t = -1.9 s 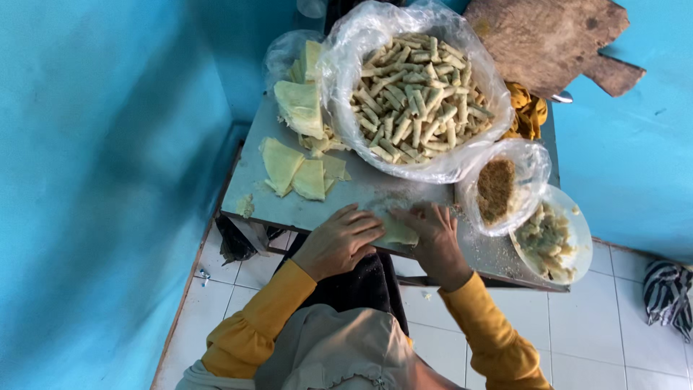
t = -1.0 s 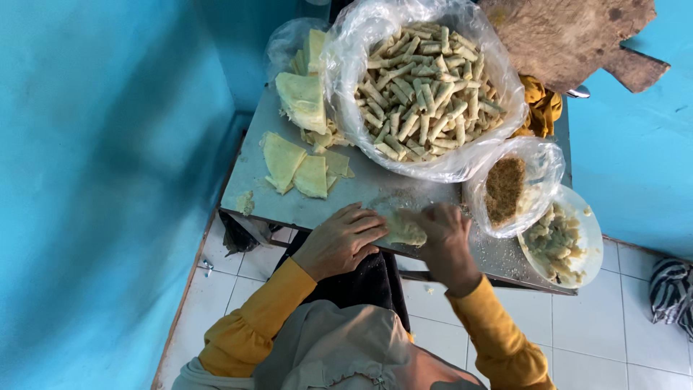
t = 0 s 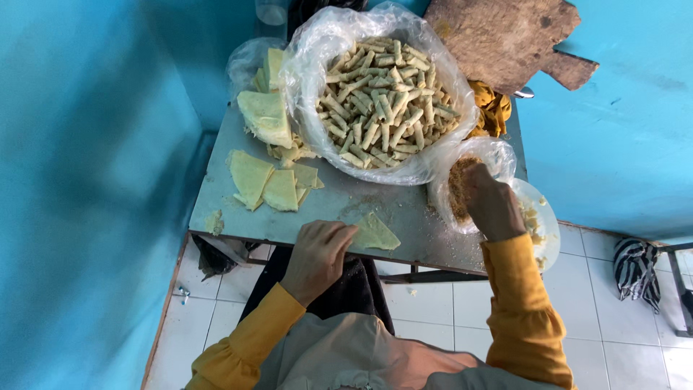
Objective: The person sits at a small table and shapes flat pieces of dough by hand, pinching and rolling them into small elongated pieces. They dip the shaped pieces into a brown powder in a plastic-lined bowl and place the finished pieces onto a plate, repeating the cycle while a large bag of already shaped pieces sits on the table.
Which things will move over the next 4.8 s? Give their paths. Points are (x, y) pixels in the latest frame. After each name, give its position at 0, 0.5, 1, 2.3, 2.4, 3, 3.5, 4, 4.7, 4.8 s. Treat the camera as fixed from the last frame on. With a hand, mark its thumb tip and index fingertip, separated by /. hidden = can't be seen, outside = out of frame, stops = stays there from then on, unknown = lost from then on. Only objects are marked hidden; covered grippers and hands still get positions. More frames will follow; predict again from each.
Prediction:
pale yellow dough wrapper: (375, 233) (375, 233) (375, 233) (376, 229) (376, 231) (375, 224) (376, 210) (376, 215) (366, 210) (367, 209)
left hand: (348, 242)/(354, 227) (347, 237)/(343, 224) (351, 241)/(342, 233) (364, 249)/(368, 243) (370, 251)/(372, 243) (368, 250)/(370, 237) (372, 226)/(366, 214) (360, 234)/(364, 220) (307, 199)/(310, 173) (269, 189)/(268, 167)
right hand: (471, 184)/(469, 175) (452, 173)/(456, 165) (398, 217)/(401, 201) (391, 247)/(388, 220) (385, 252)/(383, 223) (383, 238)/(391, 214) (384, 222)/(382, 201) (384, 224)/(386, 204) (380, 217)/(376, 183) (376, 213)/(373, 182)

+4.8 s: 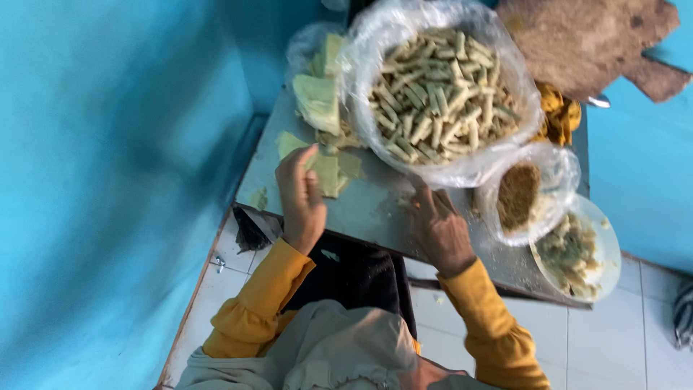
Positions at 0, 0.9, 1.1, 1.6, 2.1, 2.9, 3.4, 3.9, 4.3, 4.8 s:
small stack of dough wrappers: (289, 146) (310, 159) (339, 165) (383, 194) (390, 210) (398, 231) (405, 227) (398, 237) (402, 235) (390, 237)
left hand: (311, 170)/(313, 149) (296, 170)/(297, 154) (337, 187)/(338, 161) (377, 215)/(371, 182) (381, 224)/(376, 195) (394, 221)/(390, 212) (384, 221)/(391, 215) (385, 233)/(397, 226) (378, 238)/(396, 225) (381, 240)/(390, 221)
right hand: (412, 208)/(414, 175) (341, 154)/(339, 129) (359, 197)/(357, 171) (390, 218)/(403, 194) (396, 221)/(407, 201) (416, 242)/(422, 209) (423, 231)/(440, 215) (413, 243)/(427, 206) (431, 236)/(442, 210) (416, 245)/(435, 221)

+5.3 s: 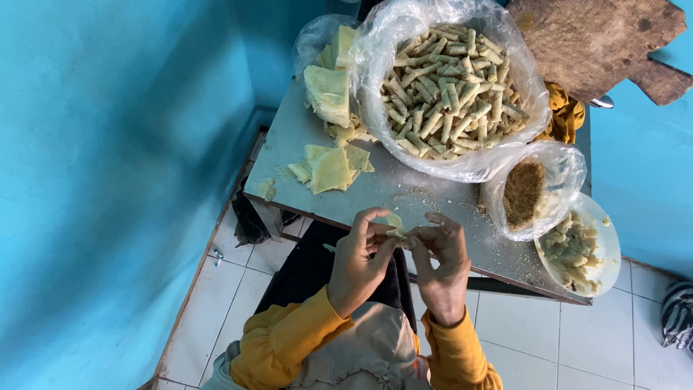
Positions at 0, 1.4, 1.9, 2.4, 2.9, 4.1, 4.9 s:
small stack of dough wrappers: (397, 230) (341, 172) (334, 167) stops
left hand: (396, 240)/(387, 210) (335, 176)/(337, 163) (391, 244)/(393, 229) (390, 241)/(391, 228) (391, 243)/(396, 229) (386, 220)/(380, 213) (382, 221)/(375, 215)
right hand: (412, 240)/(428, 215) (436, 209)/(456, 194) (574, 248)/(563, 221) (539, 231)/(541, 225) (488, 225)/(491, 194) (515, 180)/(510, 158) (477, 194)/(484, 187)

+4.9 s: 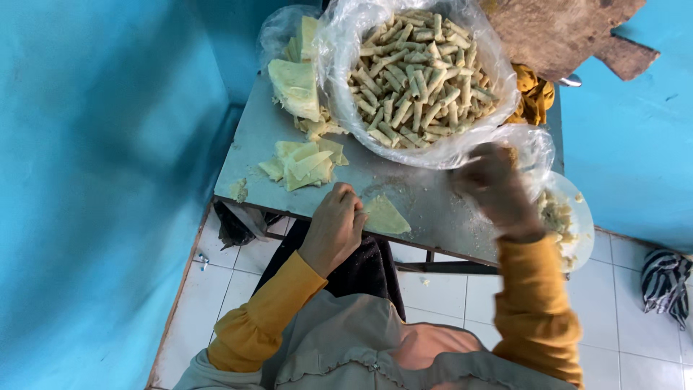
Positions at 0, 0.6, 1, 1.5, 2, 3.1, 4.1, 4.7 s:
pale yellow dough wrapper: (384, 216) (385, 217) (386, 214) (386, 203) (389, 200) (382, 202) hidden hidden
left hand: (364, 217)/(356, 210) (366, 218)/(361, 214) (373, 230)/(381, 220) (373, 222)/(381, 210) (375, 219)/(379, 213) (375, 226)/(377, 213) (286, 175)/(288, 156) (290, 177)/(293, 157)
right hand: (456, 182)/(462, 175) (408, 222)/(410, 203) (415, 223)/(409, 194) (391, 220)/(388, 193) (395, 217)/(397, 190) (395, 215)/(395, 193) (459, 130)/(449, 93) (335, 161)/(314, 131)

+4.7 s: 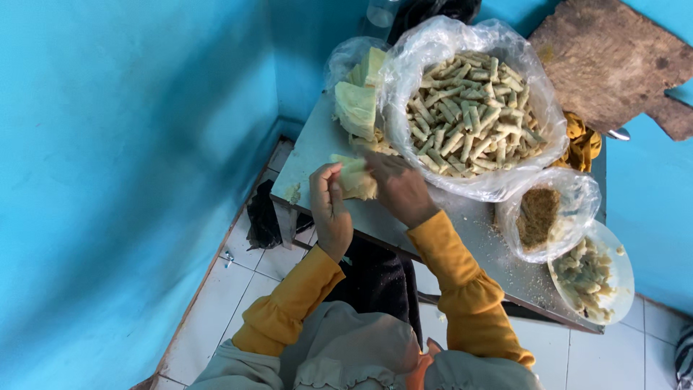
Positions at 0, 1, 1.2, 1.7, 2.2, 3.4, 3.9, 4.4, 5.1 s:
pale yellow dough wrapper: (355, 173) (406, 220) (408, 228) (416, 230) (416, 222) (422, 227) (419, 231) (422, 232) (415, 226)
left hand: (334, 184)/(340, 166) (395, 209)/(400, 210) (392, 213)/(405, 221) (398, 225)/(401, 223) (394, 247)/(398, 220) (402, 249)/(406, 225) (402, 254)/(402, 230) (403, 255)/(403, 233) (399, 251)/(400, 230)
right hand: (378, 175)/(364, 145) (416, 219)/(421, 178) (421, 230)/(431, 193) (425, 223)/(436, 188) (581, 264)/(573, 240) (457, 235)/(438, 214) (449, 236)/(431, 208) (447, 238)/(422, 211) (441, 238)/(436, 225)

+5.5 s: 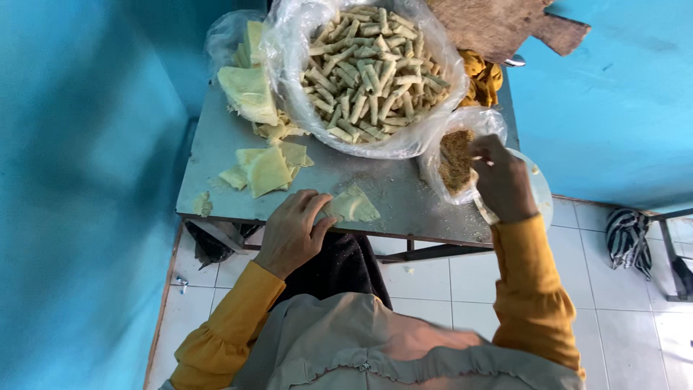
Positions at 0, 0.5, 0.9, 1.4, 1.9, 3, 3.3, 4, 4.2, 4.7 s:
pale yellow dough wrapper: (353, 205) (357, 206) (357, 206) (357, 206) (357, 207) (358, 204) (359, 197) (356, 195) (360, 187) (358, 188)
left hand: (334, 217)/(328, 196) (343, 234)/(342, 212) (343, 224)/(339, 219) (332, 211)/(326, 209) (333, 213)/(329, 212) (347, 224)/(354, 211) (351, 221)/(352, 210) (349, 220)/(349, 211) (347, 205)/(350, 201) (348, 208)/(347, 201)
right hand: (477, 160)/(473, 152) (455, 176)/(457, 154) (456, 180)/(453, 158) (377, 191)/(384, 192) (383, 213)/(382, 200) (374, 206)/(370, 176) (367, 213)/(367, 181) (364, 209)/(368, 184) (364, 199)/(363, 172) (365, 204)/(373, 186)

